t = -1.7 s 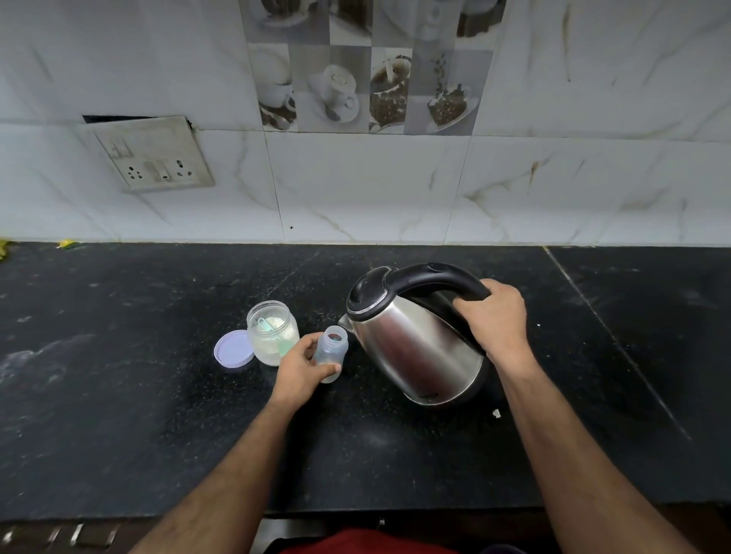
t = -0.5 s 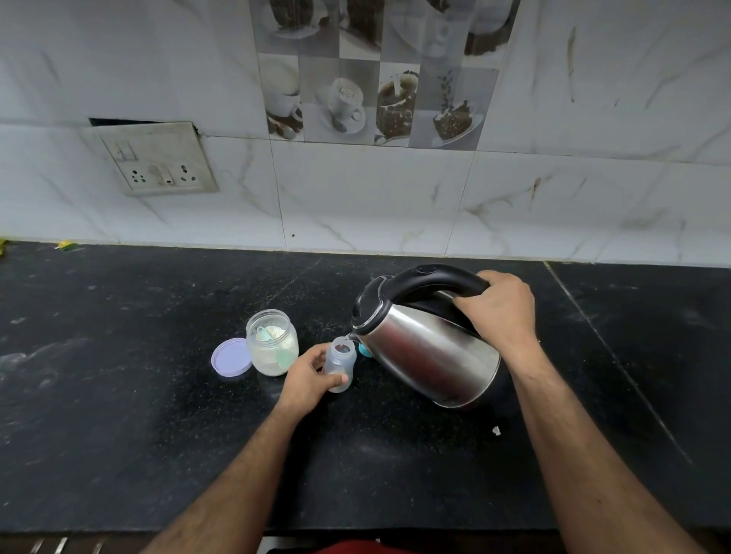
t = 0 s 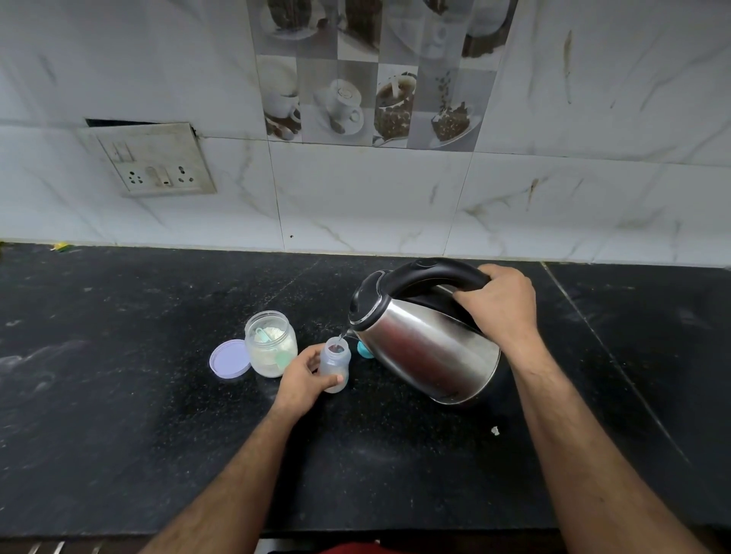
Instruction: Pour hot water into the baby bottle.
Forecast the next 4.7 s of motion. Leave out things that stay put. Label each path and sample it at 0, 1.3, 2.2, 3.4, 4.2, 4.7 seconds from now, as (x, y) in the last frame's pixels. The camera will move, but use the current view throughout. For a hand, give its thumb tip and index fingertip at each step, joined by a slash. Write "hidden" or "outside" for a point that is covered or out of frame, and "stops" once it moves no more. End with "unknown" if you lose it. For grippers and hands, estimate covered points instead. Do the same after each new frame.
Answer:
steel electric kettle: (426, 337) (434, 332) (436, 328) (440, 322) (440, 328) (431, 340)
right hand: (456, 290)/(470, 297) (468, 282)/(482, 288) (468, 278)/(480, 283) (475, 271)/(488, 276) (469, 279)/(479, 282) (453, 292)/(467, 298)

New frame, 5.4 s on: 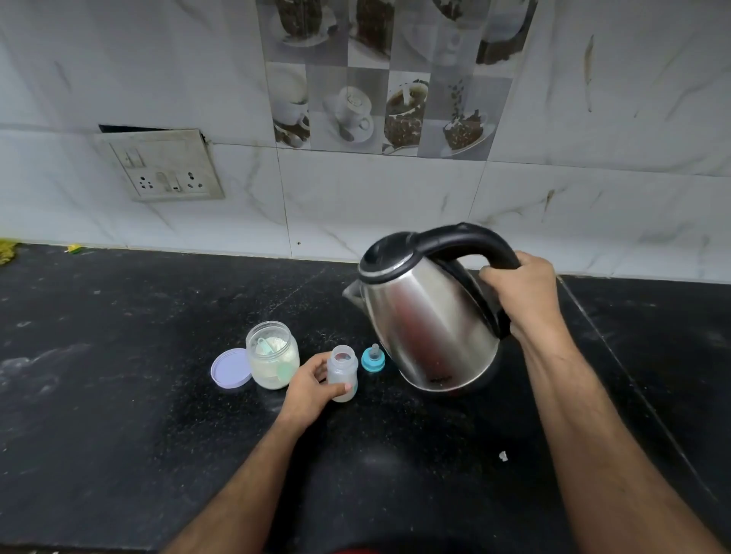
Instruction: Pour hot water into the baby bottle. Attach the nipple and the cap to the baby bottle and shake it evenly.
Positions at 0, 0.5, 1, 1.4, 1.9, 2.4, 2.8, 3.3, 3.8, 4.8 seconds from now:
steel electric kettle: (426, 314) (392, 253) (379, 271) (379, 281) stops
clear baby bottle: (342, 375) (341, 367) (341, 363) (343, 362) (343, 368) (344, 382) (339, 396) (345, 416) (340, 425) (341, 423)
bottle nipple with blue ring: (373, 359) (373, 359) (373, 359) (373, 359) (373, 359) (371, 360) (373, 364) (381, 385) (349, 397) (348, 399)
left hand: (349, 392)/(339, 361) (348, 383)/(338, 355) (348, 378)/(340, 349) (349, 379)/(341, 348) (350, 383)/(339, 355) (351, 399)/(342, 366) (346, 415)/(339, 380) (350, 437)/(345, 398) (348, 440)/(344, 406) (348, 442)/(343, 407)
right hand: (483, 277)/(496, 276) (442, 252)/(451, 247) (422, 286)/(428, 274) (421, 293)/(422, 284) (432, 306)/(444, 291) (370, 372)/(370, 342) (373, 374)/(375, 351) (373, 397)/(380, 375) (339, 409)/(343, 381) (339, 416)/(348, 395)

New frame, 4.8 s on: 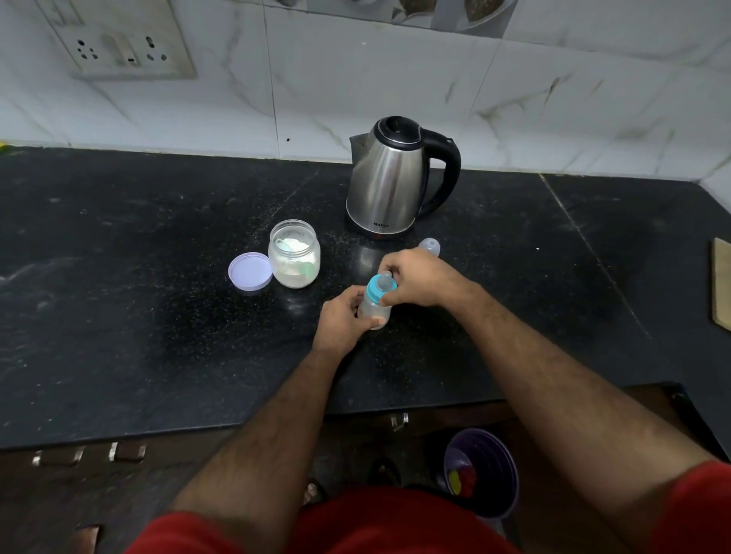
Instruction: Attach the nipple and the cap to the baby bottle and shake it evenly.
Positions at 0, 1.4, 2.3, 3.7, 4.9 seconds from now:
right hand: (380, 301)/(384, 283) (365, 295)/(392, 282) (382, 311)/(372, 284) (372, 302)/(375, 285) (422, 258)/(437, 247)

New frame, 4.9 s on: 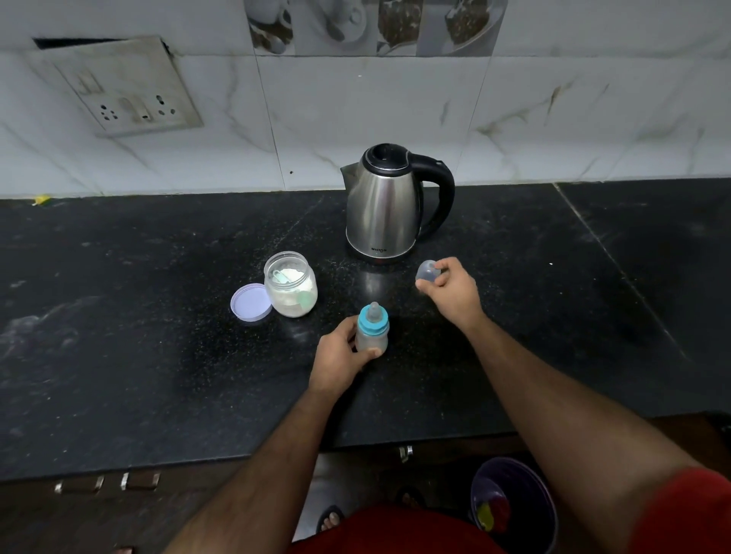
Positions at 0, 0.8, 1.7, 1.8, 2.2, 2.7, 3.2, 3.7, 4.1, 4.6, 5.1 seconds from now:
clear baby bottle: (371, 338) (372, 340) (370, 342) (369, 343) (371, 342) (371, 343) (370, 342) (404, 357) (439, 362) (454, 382) (460, 352)
bottle nipple with blue ring: (373, 319) (372, 320) (373, 322) (372, 322) (372, 322) (373, 323) (373, 323) (410, 332) (454, 319) (470, 332) (488, 306)
clear dome bottle cap: (427, 273) (423, 273) (376, 310) (375, 311) (374, 312) (375, 313) (376, 311) (413, 318) (460, 305) (476, 318) (495, 294)
left hand: (379, 355)/(368, 322) (373, 355)/(363, 317) (368, 347)/(361, 318) (369, 348)/(361, 318) (369, 347)/(361, 320) (367, 350)/(363, 321) (326, 387)/(324, 370) (358, 396)/(343, 365) (368, 386)/(341, 349) stops
right hand: (417, 282)/(434, 270) (422, 279)/(429, 263) (375, 325)/(373, 292) (376, 327)/(371, 295) (376, 328)/(372, 293) (374, 330)/(373, 293) (362, 345)/(378, 297) (394, 354)/(409, 322) (439, 337)/(470, 280) (464, 350)/(482, 297) (481, 322)/(498, 279)

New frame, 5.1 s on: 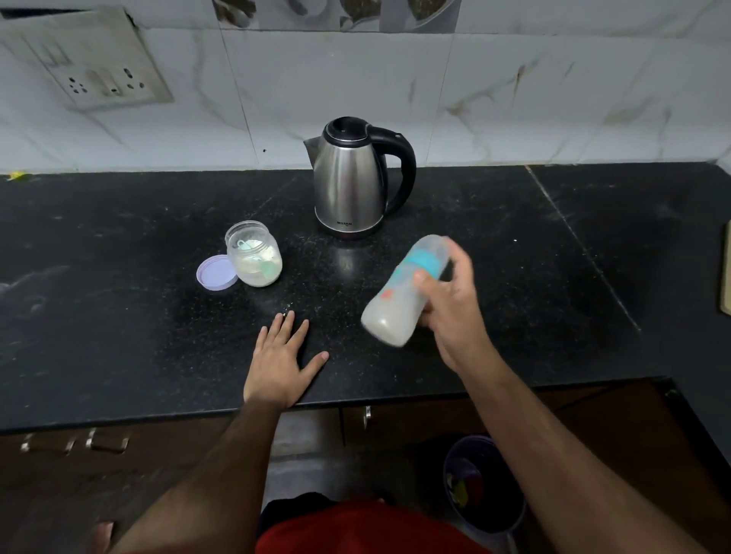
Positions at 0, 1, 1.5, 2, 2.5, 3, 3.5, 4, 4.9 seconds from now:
clear baby bottle: (397, 306) (397, 327) (401, 306) (392, 333) (400, 301) (382, 347) (410, 314) (392, 329) (406, 297)
bottle nipple with blue ring: (424, 262) (416, 276) (432, 260) (408, 279) (435, 259) (394, 290) (432, 263) (414, 277) (439, 249)
clear dome bottle cap: (431, 250) (423, 259) (443, 247) (412, 262) (447, 245) (398, 270) (439, 249) (423, 260) (449, 236)
right hand: (413, 274)/(437, 238) (407, 290)/(431, 240) (419, 277)/(447, 238) (401, 295)/(420, 243) (421, 273)/(450, 236) (389, 308)/(406, 248) (424, 278)/(441, 238) (408, 294)/(429, 246) (430, 262)/(451, 227)

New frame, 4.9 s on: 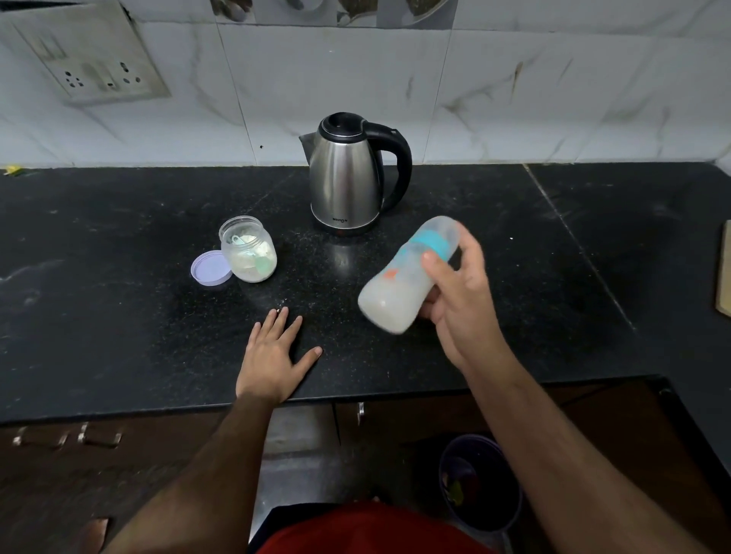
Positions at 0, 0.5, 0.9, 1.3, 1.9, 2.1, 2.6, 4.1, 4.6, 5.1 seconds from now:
clear baby bottle: (397, 291) (390, 310) (388, 330) (389, 321) (394, 297) (394, 304) (395, 294) (400, 290) (384, 332) (397, 299)
bottle nipple with blue ring: (431, 243) (420, 258) (401, 272) (406, 267) (426, 249) (421, 253) (428, 245) (440, 244) (402, 277) (431, 252)
clear dome bottle cap: (441, 231) (429, 243) (405, 253) (411, 249) (437, 235) (430, 237) (440, 232) (453, 231) (408, 257) (441, 238)
right hand: (421, 255)/(444, 222) (410, 273)/(434, 232) (397, 285)/(413, 236) (402, 279)/(420, 234) (417, 265)/(442, 226) (411, 268)/(436, 225) (416, 264)/(446, 222) (422, 260)/(453, 224) (395, 293)/(417, 236) (418, 266)/(446, 226)

